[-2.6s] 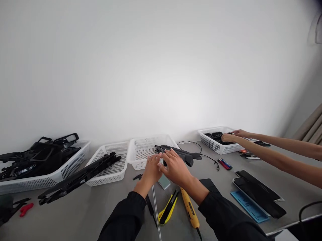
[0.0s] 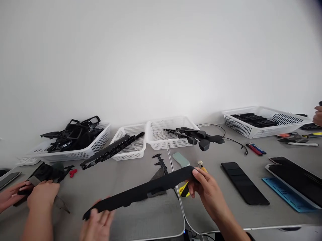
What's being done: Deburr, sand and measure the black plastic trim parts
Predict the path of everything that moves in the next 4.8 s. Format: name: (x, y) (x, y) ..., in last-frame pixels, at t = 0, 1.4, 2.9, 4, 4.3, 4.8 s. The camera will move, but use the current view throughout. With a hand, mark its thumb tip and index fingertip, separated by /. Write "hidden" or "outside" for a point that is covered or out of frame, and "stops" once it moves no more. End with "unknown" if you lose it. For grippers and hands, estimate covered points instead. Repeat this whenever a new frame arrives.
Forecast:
long black plastic trim part: (143, 191) (162, 180) (159, 203) (160, 205) (160, 204) (160, 207)
black caliper: (165, 168) (165, 168) (165, 168) (171, 158) (172, 158) (170, 161)
left hand: (103, 202)/(110, 196) (159, 183)/(150, 182) (149, 185)/(154, 180) (159, 186)/(160, 188) stops
right hand: (191, 169)/(187, 177) (210, 182)/(204, 183) (183, 199)/(189, 209) (178, 169)/(174, 168) (180, 167)/(178, 173) (177, 169)/(179, 177)

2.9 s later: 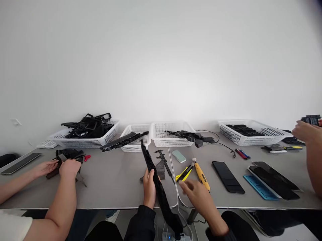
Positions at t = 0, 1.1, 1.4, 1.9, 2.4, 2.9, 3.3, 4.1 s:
black caliper: (166, 165) (171, 151) (172, 151) (169, 152) (168, 154) (166, 155) (168, 154) (170, 155)
left hand: (153, 167)/(156, 167) (160, 169)/(161, 172) (162, 169)/(160, 175) (161, 169)/(161, 173) (159, 172)/(159, 172) (158, 172)/(159, 173) (159, 171)/(159, 173) (160, 172)/(161, 171)
right hand: (178, 180)/(182, 190) (176, 159)/(172, 160) (177, 158)/(176, 163) (176, 158)/(176, 166) (175, 160)/(174, 163) (176, 161)/(171, 157) (178, 159)/(177, 161) (180, 159)/(178, 158)

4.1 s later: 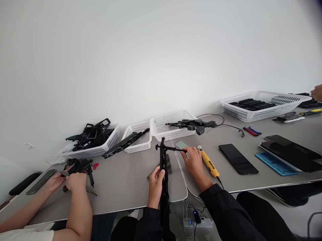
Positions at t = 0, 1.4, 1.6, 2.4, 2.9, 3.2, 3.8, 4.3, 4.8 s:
long black plastic trim part: (165, 189) (167, 191) (168, 191) (169, 192) stops
left hand: (164, 169)/(166, 167) (168, 170)/(167, 176) (169, 171)/(162, 180) stops

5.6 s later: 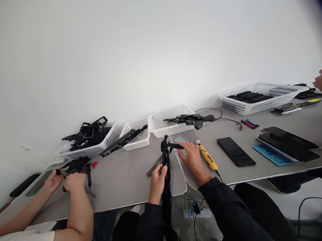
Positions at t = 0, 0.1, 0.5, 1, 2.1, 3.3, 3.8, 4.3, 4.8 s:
left hand: (167, 165)/(164, 174) (165, 164)/(166, 171) (164, 167)/(169, 173) stops

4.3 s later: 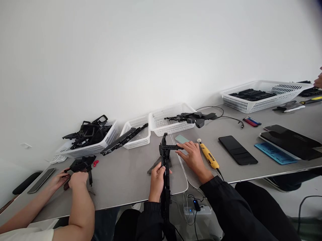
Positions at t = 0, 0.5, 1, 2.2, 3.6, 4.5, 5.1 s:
long black plastic trim part: (166, 184) (166, 184) (166, 183) (164, 174) (164, 172) stops
left hand: (165, 165)/(171, 170) (166, 165)/(171, 171) (166, 164)/(165, 160) (165, 165)/(163, 156) (165, 168)/(165, 157) stops

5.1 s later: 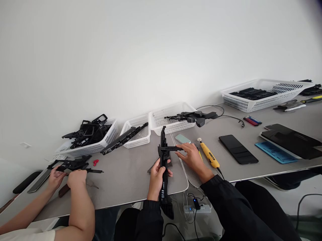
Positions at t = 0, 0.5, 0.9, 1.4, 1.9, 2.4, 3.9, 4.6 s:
long black plastic trim part: (164, 170) (164, 170) (165, 166) (164, 162) (165, 160) stops
left hand: (166, 166)/(166, 157) (166, 165)/(163, 160) (166, 168)/(165, 158) (163, 161)/(160, 153) (166, 166)/(163, 156) stops

